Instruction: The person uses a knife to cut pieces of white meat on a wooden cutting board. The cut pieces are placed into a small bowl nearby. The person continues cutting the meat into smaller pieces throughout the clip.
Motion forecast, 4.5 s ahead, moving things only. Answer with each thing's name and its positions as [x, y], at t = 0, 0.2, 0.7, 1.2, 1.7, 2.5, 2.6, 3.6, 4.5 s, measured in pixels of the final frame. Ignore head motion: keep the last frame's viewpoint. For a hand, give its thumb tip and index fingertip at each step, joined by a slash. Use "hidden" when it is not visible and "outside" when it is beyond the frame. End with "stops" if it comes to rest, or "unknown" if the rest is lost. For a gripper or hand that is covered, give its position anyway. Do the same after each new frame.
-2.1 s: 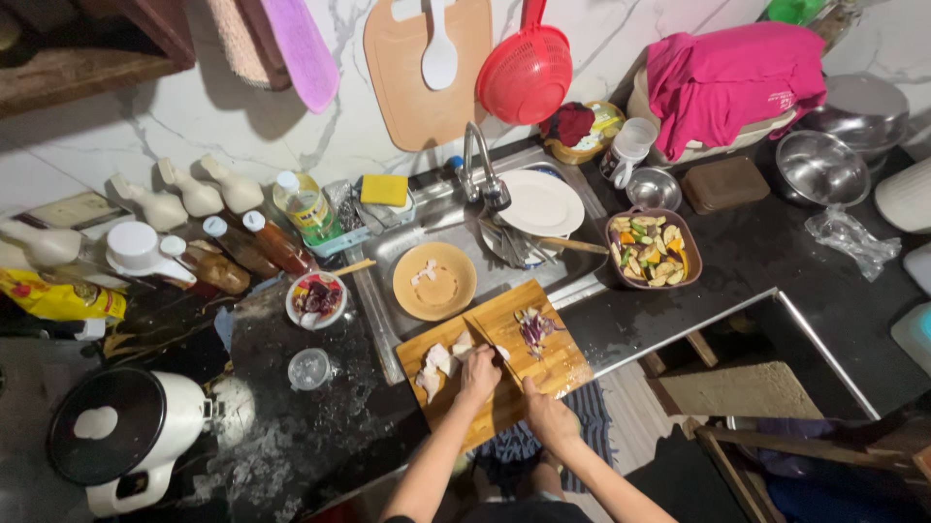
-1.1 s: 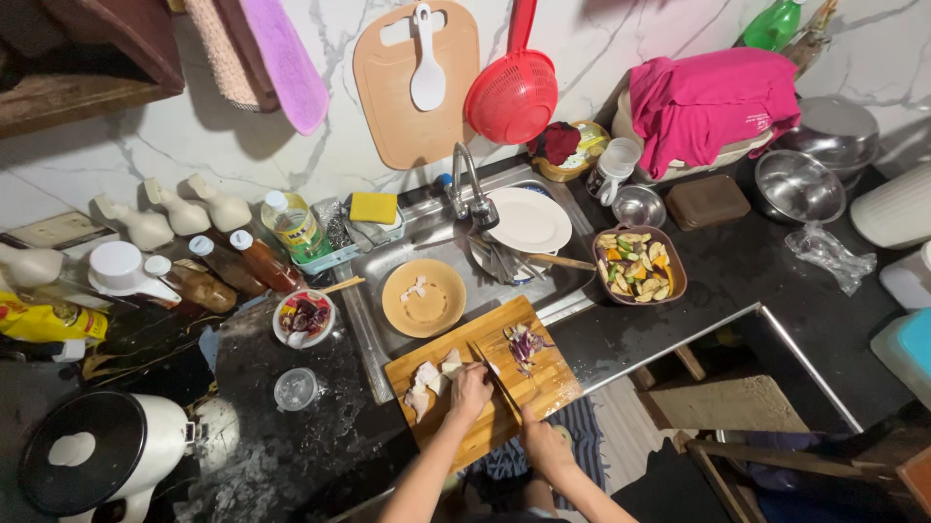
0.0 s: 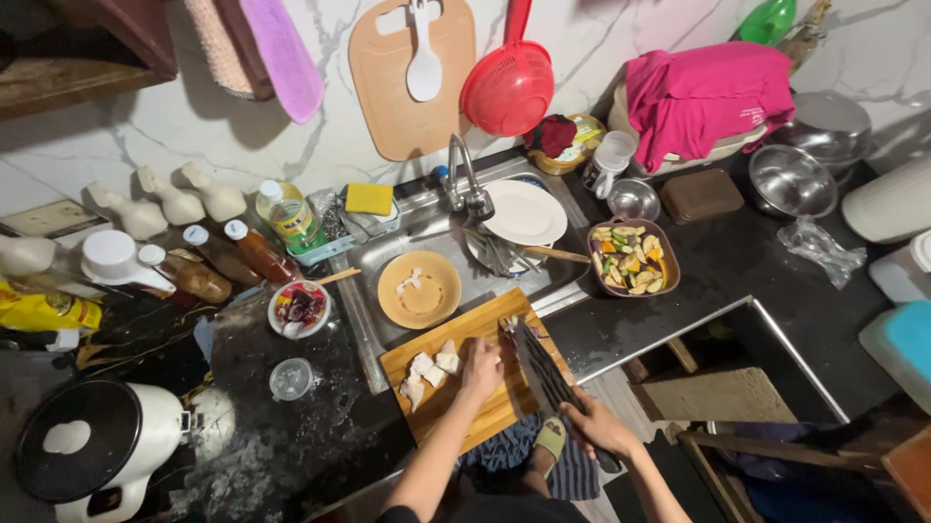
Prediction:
large kitchen knife: [544, 376] [545, 378] [537, 386] [549, 386] [541, 383] [511, 374] [512, 374] [529, 369] [526, 367]
large chunk of white meat: [423, 365] [423, 365] [458, 362] [468, 321] [473, 353] [472, 355] [473, 354] [494, 338] [473, 356]
left hand: [500, 362]/[500, 349] [486, 341]/[488, 341] [455, 373]/[467, 357] [472, 317]/[471, 315] [478, 371]/[478, 345] [470, 364]/[465, 358] [472, 362]/[466, 354] [489, 346]/[492, 333] [472, 364]/[462, 358]
right hand: [563, 408]/[562, 392] [563, 408]/[559, 396] [552, 414]/[550, 410] [560, 413]/[557, 409] [553, 415]/[551, 408] [525, 406]/[533, 396] [525, 406]/[534, 396] [539, 403]/[546, 398] [539, 403]/[544, 397]

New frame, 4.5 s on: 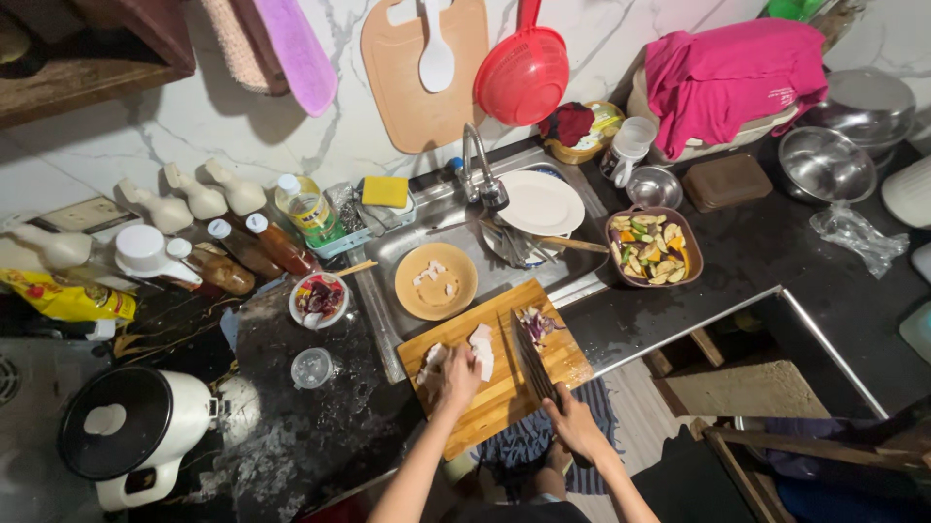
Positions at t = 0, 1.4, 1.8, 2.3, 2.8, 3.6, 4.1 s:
large kitchen knife: [534, 363] [499, 362] [485, 354] [511, 342] [530, 336] [475, 337] [510, 358]
large chunk of white meat: [482, 352] [477, 362] [481, 360] [477, 378] stops
small chunk of white meat: hidden hidden [487, 348] [467, 348] [481, 333] [475, 339] [468, 339]
left hand: [481, 360]/[471, 354] [472, 350]/[475, 352] [474, 353]/[475, 352] [472, 354]/[472, 345] [481, 336]/[480, 330] [477, 344]/[475, 338] [470, 337]/[467, 334]
right hand: [546, 399]/[552, 393] [523, 386]/[527, 377] [524, 384]/[521, 369] [524, 356]/[531, 342] [542, 365]/[548, 360] [493, 362]/[502, 358] [530, 382]/[535, 376]

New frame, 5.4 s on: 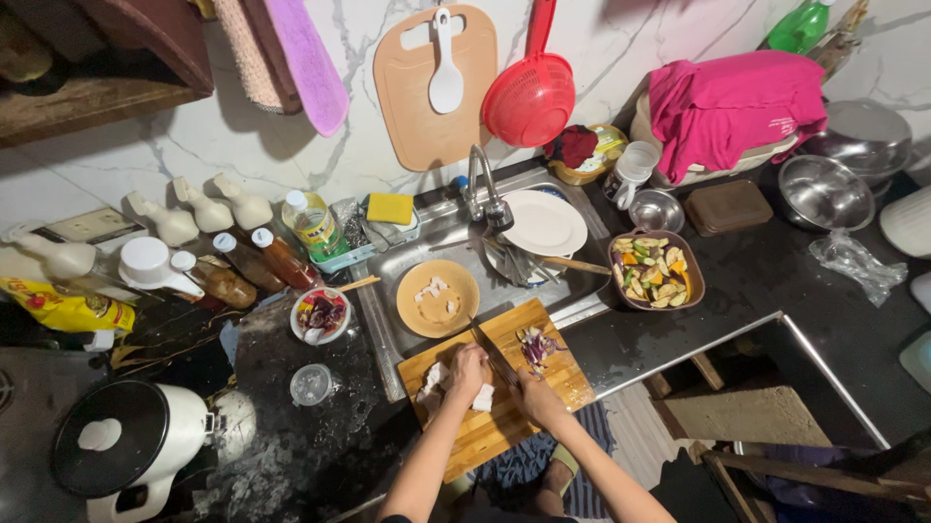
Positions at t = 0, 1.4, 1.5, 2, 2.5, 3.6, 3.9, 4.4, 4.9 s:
large kitchen knife: [498, 362] [541, 379] [538, 380] [526, 385] [510, 384] [490, 380] [494, 377] [499, 381] [500, 389]
large chunk of white meat: [483, 397] [483, 397] [483, 397] [482, 376] [485, 376] [480, 385] stops
small chunk of white meat: [482, 357] [437, 298] hidden hidden hidden hidden hidden hidden hidden
left hand: [482, 355]/[486, 355] [468, 317]/[456, 312] [472, 335]/[465, 327] [485, 384]/[484, 365] [487, 385]/[482, 374] [484, 388]/[482, 377] [486, 385]/[482, 377] [480, 381]/[478, 369] [480, 383]/[477, 366]
right hand: [512, 386]/[519, 377] [558, 404]/[557, 399] [557, 406]/[555, 398] [540, 414]/[544, 402] [530, 421]/[536, 407] [512, 414]/[518, 406] [511, 415]/[521, 405] [521, 418]/[527, 407] [520, 427]/[527, 411]

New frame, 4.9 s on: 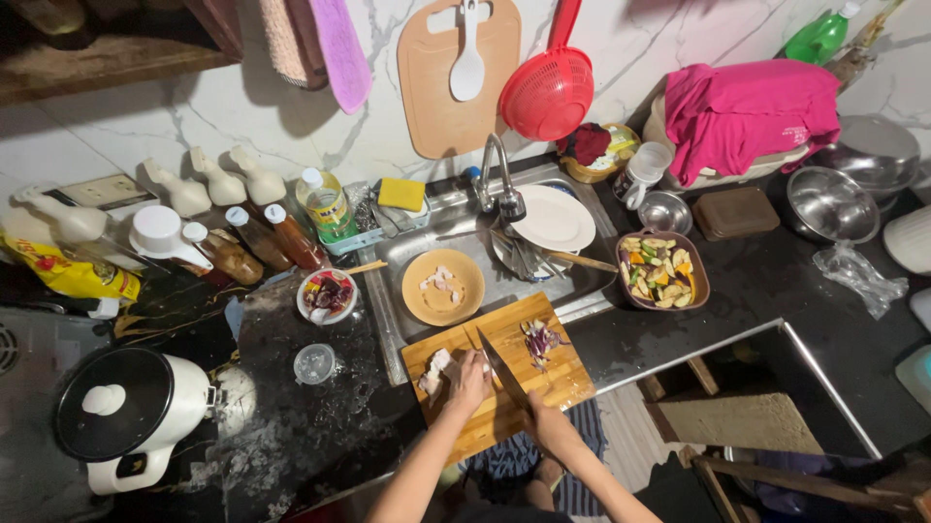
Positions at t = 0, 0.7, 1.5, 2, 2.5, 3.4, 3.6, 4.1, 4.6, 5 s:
large kitchen knife: [506, 376] [509, 375] [494, 356] [494, 365] [500, 381] [499, 386] [487, 363] [479, 351] [481, 364] [516, 359]
large chunk of white meat: [486, 369] [484, 364] [482, 363] [480, 365] [482, 365] [483, 359] [478, 368] [477, 373] [478, 383] [469, 377]
left hand: [486, 369]/[484, 352] [484, 370]/[485, 358] [484, 373]/[482, 366] [483, 374]/[481, 366] [483, 375]/[482, 364] [483, 375]/[478, 365] [482, 375]/[477, 368] [480, 381]/[479, 370] [483, 389]/[476, 382] [480, 386]/[465, 362]
right hand: [524, 415]/[532, 399] [526, 405]/[531, 398] [507, 391]/[513, 381] [506, 405]/[514, 396] [506, 414]/[514, 401] [510, 425]/[519, 402] [500, 401]/[506, 388] [493, 387]/[502, 381] [499, 405]/[505, 394] [523, 393]/[533, 385]

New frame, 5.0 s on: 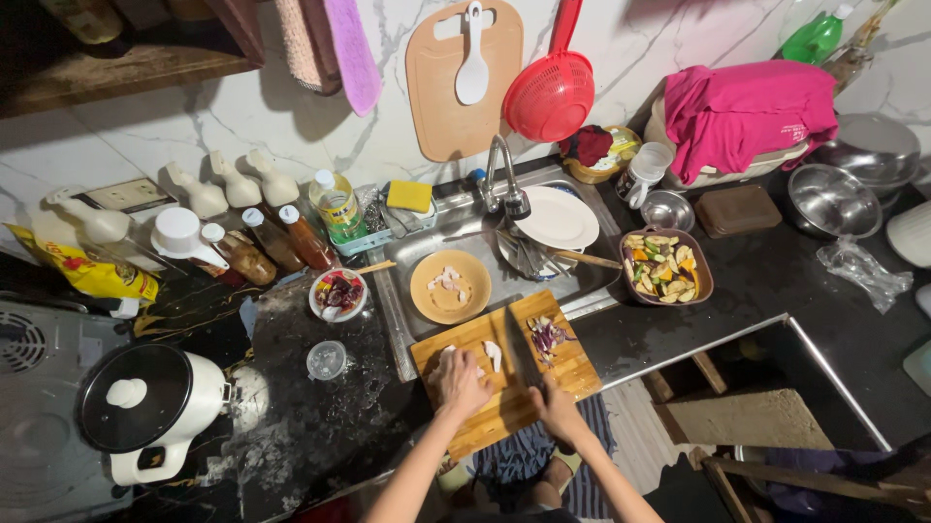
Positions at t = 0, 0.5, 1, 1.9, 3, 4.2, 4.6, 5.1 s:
large kitchen knife: [524, 353] [538, 367] [527, 367] [513, 377] [521, 358] [510, 362] [535, 355] [548, 350]
thin slice of white meat: [493, 353] [493, 353] [503, 360] [502, 357] [492, 343] [483, 347] [496, 339] [505, 329]
left hand: [488, 380]/[473, 357] [491, 352]/[501, 349] [498, 365]/[500, 356] [496, 361]/[496, 357] [494, 342]/[491, 341] [481, 339]/[485, 338] [492, 339]/[491, 325] [502, 332]/[505, 323]
right hand: [531, 386]/[540, 378] [547, 405]/[555, 394] [536, 408]/[546, 402] [535, 417]/[538, 405] [526, 385]/[534, 375] [528, 392]/[533, 386] [544, 391]/[552, 386] [555, 387]/[565, 385]

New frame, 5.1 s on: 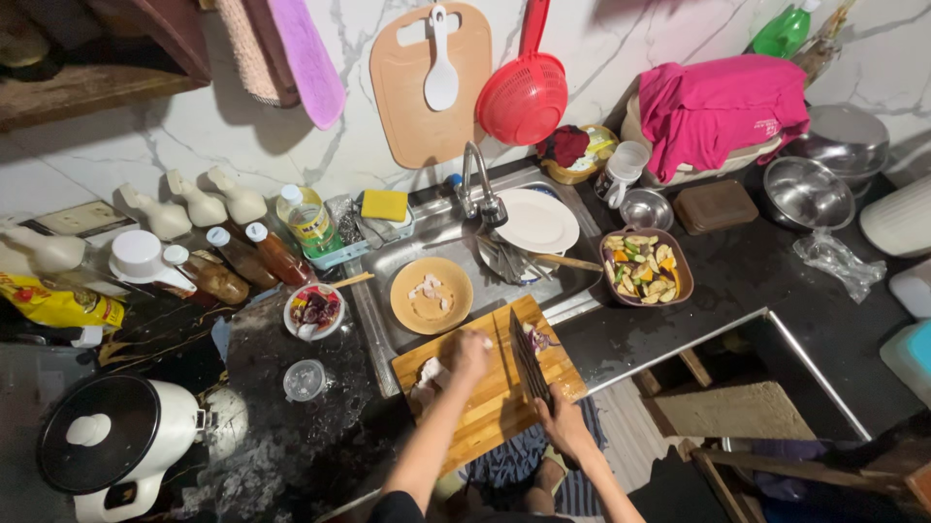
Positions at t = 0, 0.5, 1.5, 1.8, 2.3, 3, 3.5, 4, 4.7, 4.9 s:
large kitchen knife: [529, 362] [522, 376] [522, 383] [522, 383] [511, 380] [491, 372] [491, 374] [475, 355] [486, 381] [503, 388]
large chunk of white meat: [457, 393] [459, 391] [474, 366] [475, 352] [472, 365] [471, 363] [472, 359] [473, 363] [473, 379] [476, 379]
left hand: [484, 345]/[486, 336] [454, 400]/[460, 383] [477, 377]/[472, 365] [476, 354]/[474, 350] [470, 377]/[466, 360] [476, 358]/[475, 353] stops
right hand: [538, 399]/[548, 396] [533, 412]/[542, 404] [534, 419]/[543, 416] [536, 420]/[544, 417] [528, 418]/[536, 405] [509, 411]/[518, 404] [507, 413]/[517, 408] [492, 392]/[499, 385] [507, 417]/[510, 404] [521, 420]/[528, 411]

